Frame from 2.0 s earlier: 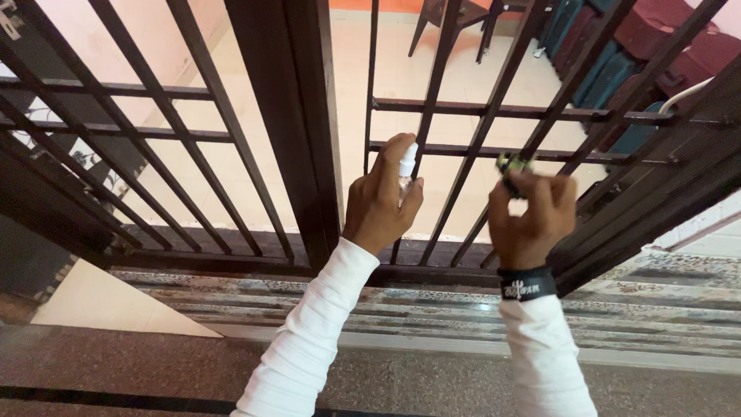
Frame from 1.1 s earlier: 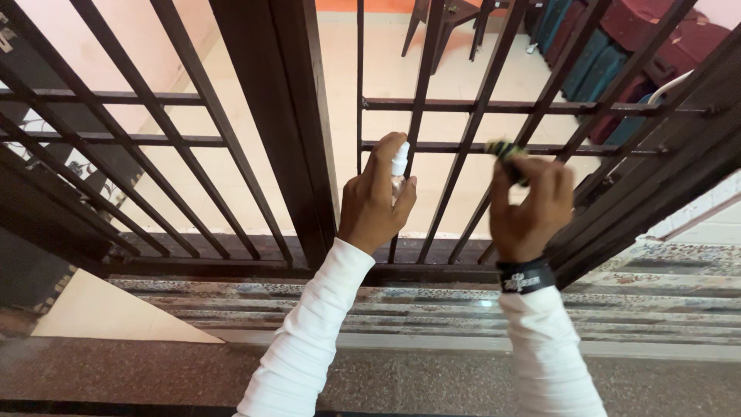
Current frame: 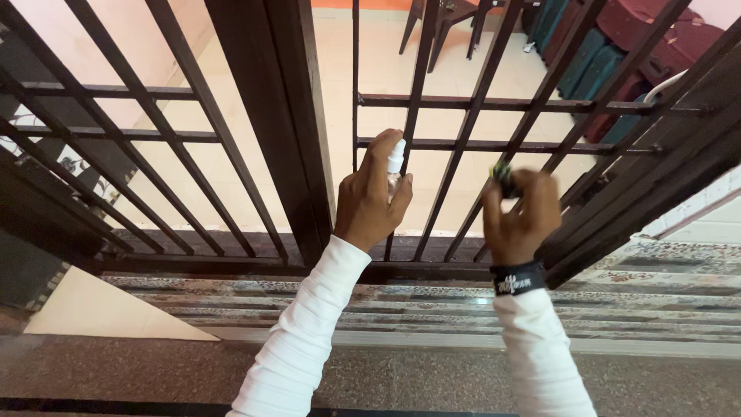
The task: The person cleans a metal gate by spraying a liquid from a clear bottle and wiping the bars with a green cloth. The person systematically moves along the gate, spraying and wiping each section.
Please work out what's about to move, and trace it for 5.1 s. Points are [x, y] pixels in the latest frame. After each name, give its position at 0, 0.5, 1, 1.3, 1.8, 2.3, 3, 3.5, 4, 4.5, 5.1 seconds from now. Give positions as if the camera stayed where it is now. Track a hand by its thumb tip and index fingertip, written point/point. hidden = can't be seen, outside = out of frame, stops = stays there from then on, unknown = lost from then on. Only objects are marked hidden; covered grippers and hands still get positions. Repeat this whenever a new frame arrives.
green and black cloth: [505, 180] [590, 116] [595, 102] [551, 162] [565, 107] [564, 110] [540, 168] [517, 174] [508, 183] [498, 178] [504, 169]
right hand: [500, 173]/[509, 175] [593, 125]/[600, 121] [600, 120]/[609, 114] [555, 159]/[556, 157] [556, 116]/[574, 97] [552, 124]/[573, 105] [531, 163]/[546, 159] [510, 171]/[524, 159] [504, 182]/[517, 165] [467, 178]/[499, 167] [467, 170]/[501, 156]

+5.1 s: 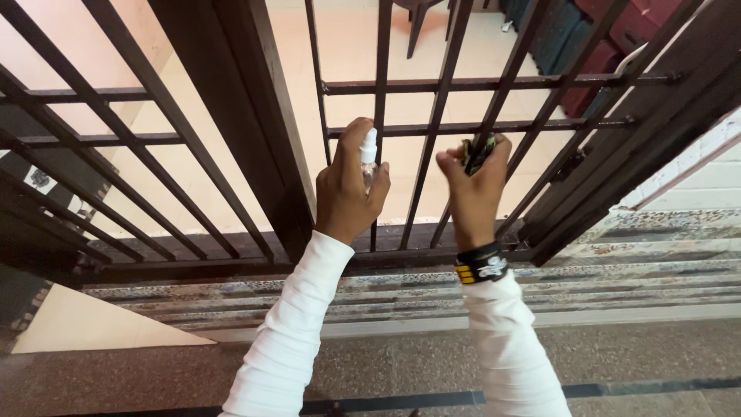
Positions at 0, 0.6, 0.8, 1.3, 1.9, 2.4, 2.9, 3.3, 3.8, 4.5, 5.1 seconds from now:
green and black cloth: [477, 154] [476, 154] [459, 173] [468, 157] [445, 207] [442, 224] [467, 163] [449, 241] [415, 171] [421, 185] [409, 217]
right hand: [441, 157]/[473, 141] [436, 162]/[466, 146] [430, 177]/[450, 171] [434, 171]/[458, 159] [420, 215]/[441, 200] [424, 230]/[442, 218] [442, 168]/[463, 164] [442, 242]/[451, 230] [433, 170]/[421, 156] [402, 200]/[422, 174] [405, 231]/[413, 206]

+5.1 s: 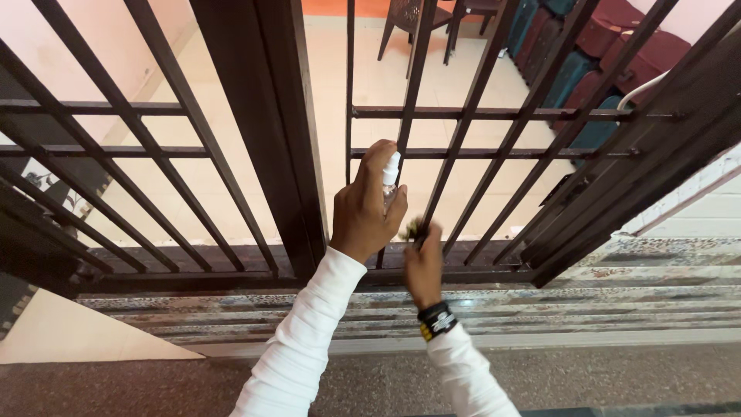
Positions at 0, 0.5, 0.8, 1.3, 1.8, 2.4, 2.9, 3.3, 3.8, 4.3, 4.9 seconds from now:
clear spray bottle with white nozzle: [388, 190] [390, 189] [390, 187] [389, 187] [389, 191] [391, 191] [381, 269] [365, 286] [359, 293] [354, 300] [351, 301]
green and black cloth: [415, 232] [416, 241] [430, 259] [422, 254] [422, 258] [423, 260] [418, 257] [417, 259] [413, 270] [401, 255] [393, 254]
left hand: [402, 186]/[390, 144] [403, 187]/[391, 146] [403, 185]/[391, 143] [403, 184]/[391, 142] [403, 187]/[390, 146] [405, 188]/[392, 144] [396, 266]/[381, 230] [380, 286]/[368, 256] [370, 289]/[361, 261] [367, 302]/[356, 272] [365, 300]/[353, 270]
right hand: [410, 245]/[419, 221] [409, 250]/[417, 233] [442, 279]/[435, 255] [427, 283]/[419, 250] [425, 289]/[416, 253] [419, 287]/[418, 255] [422, 285]/[418, 258] [419, 289]/[413, 257] [414, 293]/[413, 274] [396, 278]/[386, 246] [395, 299]/[388, 259]

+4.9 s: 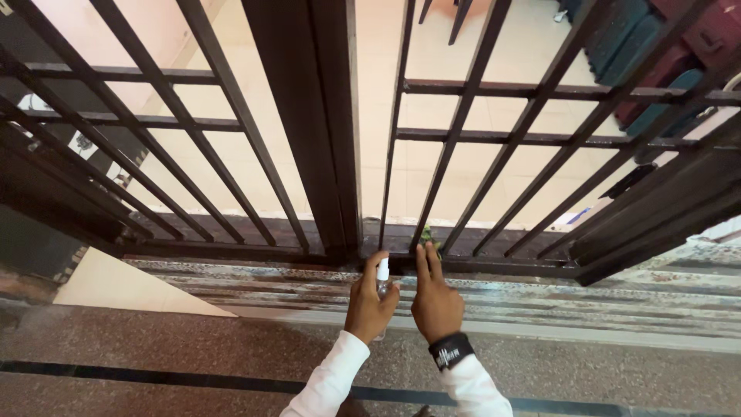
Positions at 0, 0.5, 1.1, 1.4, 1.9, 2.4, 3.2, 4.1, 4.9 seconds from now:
green and black cloth: [428, 240] [429, 237] [418, 256] [408, 244] [392, 247] [428, 261] [413, 247] [413, 248] [423, 245]
right hand: [427, 286]/[423, 245] [439, 279]/[428, 244] [424, 276]/[420, 261] [395, 276]/[396, 235] [395, 278]/[395, 235] [444, 277]/[437, 250] [428, 269]/[424, 236] [429, 281]/[422, 246] [433, 298]/[424, 252]

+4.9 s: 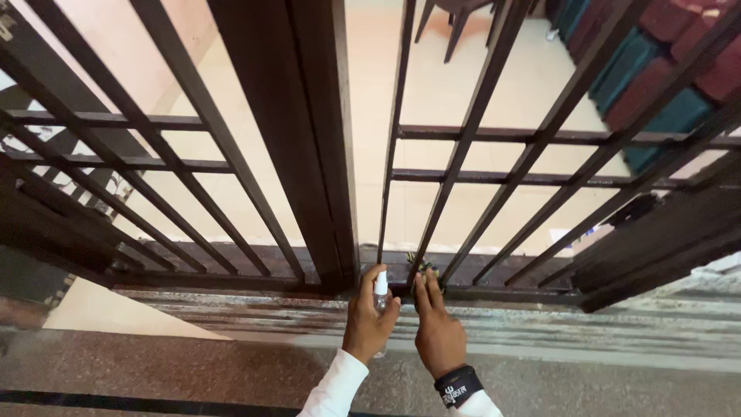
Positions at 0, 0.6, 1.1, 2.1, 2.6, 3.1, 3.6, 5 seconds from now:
clear spray bottle with white nozzle: [380, 299] [390, 299] [390, 297] [392, 295] [403, 289] [396, 271] [391, 268] [405, 284]
green and black cloth: [420, 266] [412, 271] [411, 269] [487, 190] [473, 191] [461, 228] [454, 234] [440, 245]
left hand: [397, 298]/[385, 266] [404, 304]/[390, 265] [405, 308]/[385, 261] [414, 305]/[390, 255] [425, 291]/[399, 239] [415, 272]/[397, 222] [411, 273]/[394, 225] [425, 287]/[408, 238]
right hand: [432, 320]/[422, 273] [429, 299]/[423, 260] [424, 298]/[421, 259] [476, 196]/[470, 197] [484, 202]/[462, 201] [472, 226]/[457, 222] [458, 229]/[450, 227] [443, 238]/[435, 237]

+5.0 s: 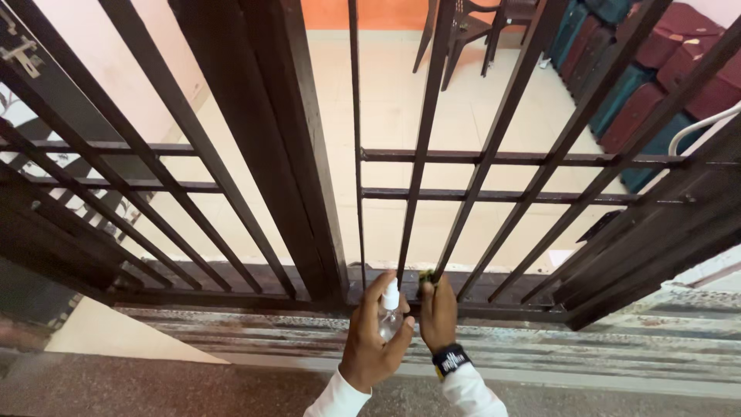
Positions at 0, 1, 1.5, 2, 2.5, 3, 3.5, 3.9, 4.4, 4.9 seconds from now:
clear spray bottle with white nozzle: [389, 319] [387, 326] [388, 324] [391, 321] [389, 333] [398, 341] [375, 341] [380, 346] [395, 344] [401, 343]
green and black cloth: [427, 279] [428, 289] [427, 285] [429, 280] [432, 282] [432, 284] [434, 289] [464, 295] [477, 261] [466, 292]
left hand: [409, 321]/[392, 272] [407, 326]/[390, 279] [406, 328]/[391, 280] [409, 327]/[393, 278] [408, 337]/[391, 290] [417, 341]/[402, 293] [396, 345]/[380, 299] [400, 351]/[384, 303] [415, 351]/[401, 301] [421, 351]/[408, 299]
right hand: [429, 272]/[423, 270] [422, 289]/[428, 280] [428, 284]/[423, 275] [434, 279]/[429, 272] [438, 280]/[431, 273] [436, 291]/[439, 285] [438, 301]/[442, 288] [482, 308]/[471, 289] [484, 265]/[475, 254] [454, 293]/[463, 278]

